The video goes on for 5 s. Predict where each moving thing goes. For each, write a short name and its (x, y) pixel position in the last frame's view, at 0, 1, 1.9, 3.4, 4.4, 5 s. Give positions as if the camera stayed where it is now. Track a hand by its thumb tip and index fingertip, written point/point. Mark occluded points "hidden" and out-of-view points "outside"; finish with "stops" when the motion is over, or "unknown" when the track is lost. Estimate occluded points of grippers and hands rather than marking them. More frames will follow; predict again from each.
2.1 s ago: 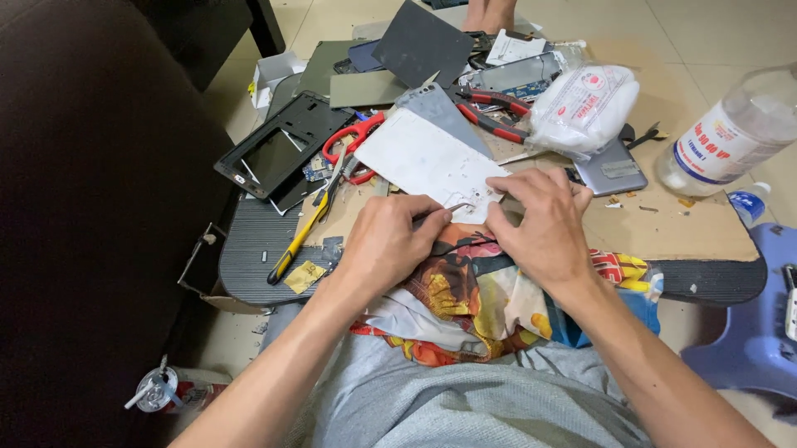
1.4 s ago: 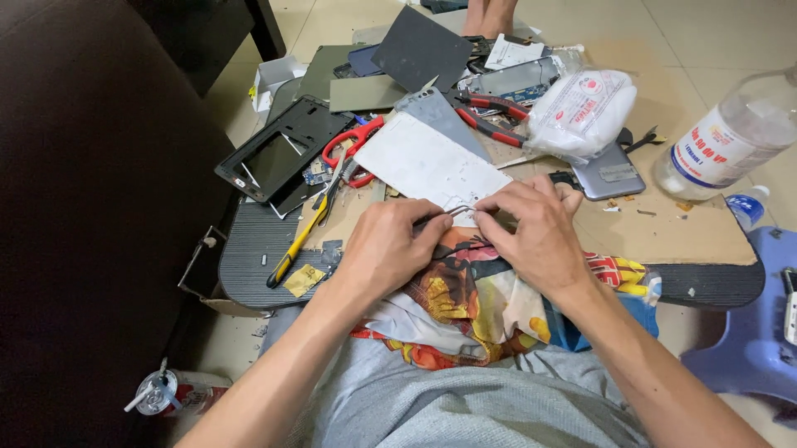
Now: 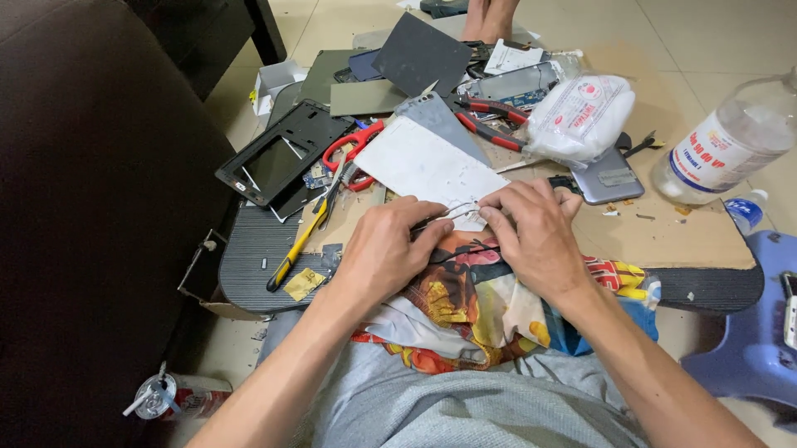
left hand: (441, 226)/(446, 214) (442, 223)/(450, 215) (440, 225)/(444, 226) (438, 232)/(435, 243) stops
right hand: (480, 208)/(481, 210) (480, 208)/(479, 211) (493, 210)/(489, 190) (485, 211)/(483, 194) stops

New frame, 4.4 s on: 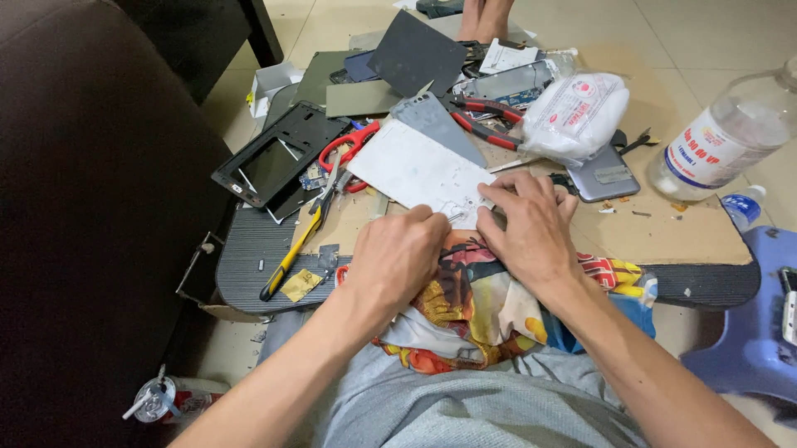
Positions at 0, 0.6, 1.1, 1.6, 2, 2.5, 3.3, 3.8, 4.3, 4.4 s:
metal tweezers: (451, 218) (445, 213) (436, 208) (443, 209) (447, 207) (450, 207) (457, 209) stops
left hand: (432, 227)/(433, 239) (435, 229)/(432, 241) (431, 218)/(431, 216) (444, 223)/(435, 223) (441, 221)/(432, 222) (443, 221)/(433, 226) (448, 215)/(438, 231) (443, 211)/(435, 228) (436, 210)/(432, 210) (437, 209)/(432, 211)

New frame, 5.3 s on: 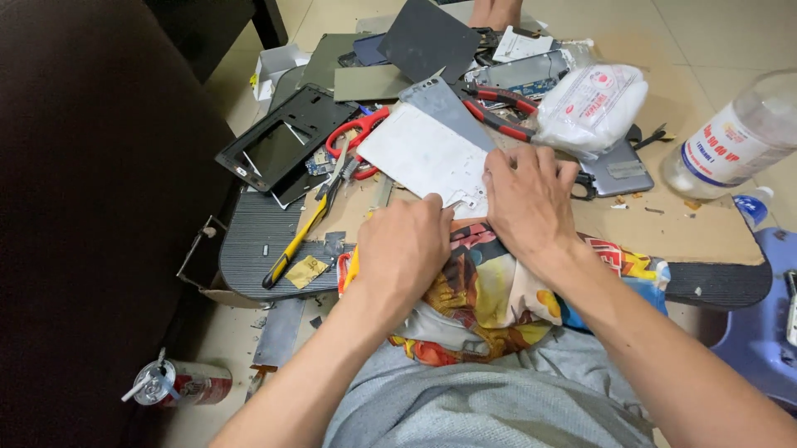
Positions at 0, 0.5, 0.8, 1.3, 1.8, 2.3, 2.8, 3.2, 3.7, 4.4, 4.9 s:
white rectangular panel: (431, 157) (431, 157) (431, 157) (431, 157) (431, 157) (431, 157) (431, 157) (431, 157) (431, 157) (443, 145) (463, 146)
left hand: (445, 212)/(430, 220) (441, 215)/(436, 220) (441, 218)/(437, 222) (440, 220)/(436, 223) (449, 216)/(436, 223) (452, 218)/(437, 226) (451, 217)/(438, 226) (458, 221)/(446, 230) (457, 217)/(445, 227) (457, 211)/(438, 225) (460, 211)/(445, 210)
right hand: (488, 174)/(494, 173) (486, 177)/(495, 176) (486, 177)/(497, 176) (486, 178)/(497, 178) (487, 179)/(497, 178) (488, 178)/(499, 178) (488, 177)/(497, 178) (489, 177)/(498, 177) (487, 179)/(497, 177) (507, 132)/(510, 135) (549, 134)/(535, 150)

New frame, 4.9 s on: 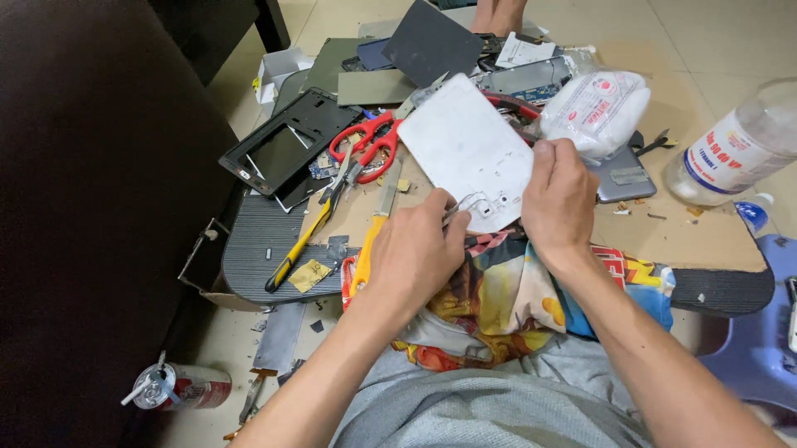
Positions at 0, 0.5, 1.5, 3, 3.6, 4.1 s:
metal tweezers: (458, 207) (473, 210) stops
left hand: (462, 216)/(448, 214) (466, 222)/(457, 234) (462, 226)/(459, 234) (458, 238)/(460, 242) (465, 234)/(461, 243) (463, 231)/(460, 244)

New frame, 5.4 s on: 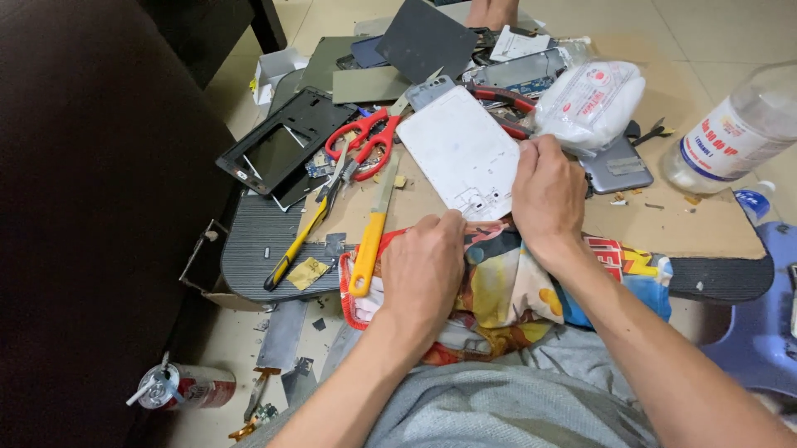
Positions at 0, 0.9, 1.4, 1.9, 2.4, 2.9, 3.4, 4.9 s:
metal tweezers: (463, 208) (463, 199) (461, 198) (460, 196) (458, 196) (439, 198) (451, 202) (449, 199)
left hand: (454, 228)/(454, 237) (459, 210)/(458, 226) (464, 216)/(456, 223) (447, 202)/(446, 209) (453, 208)/(441, 214) (445, 202)/(436, 197) (448, 206)/(441, 217) (452, 203)/(439, 213)
right hand: (530, 141)/(526, 150) (526, 144)/(526, 155) (520, 146)/(523, 160) (521, 146)/(521, 157) (524, 150)/(522, 158) (489, 189)/(479, 159) (478, 207)/(479, 170) (476, 198)/(485, 194)

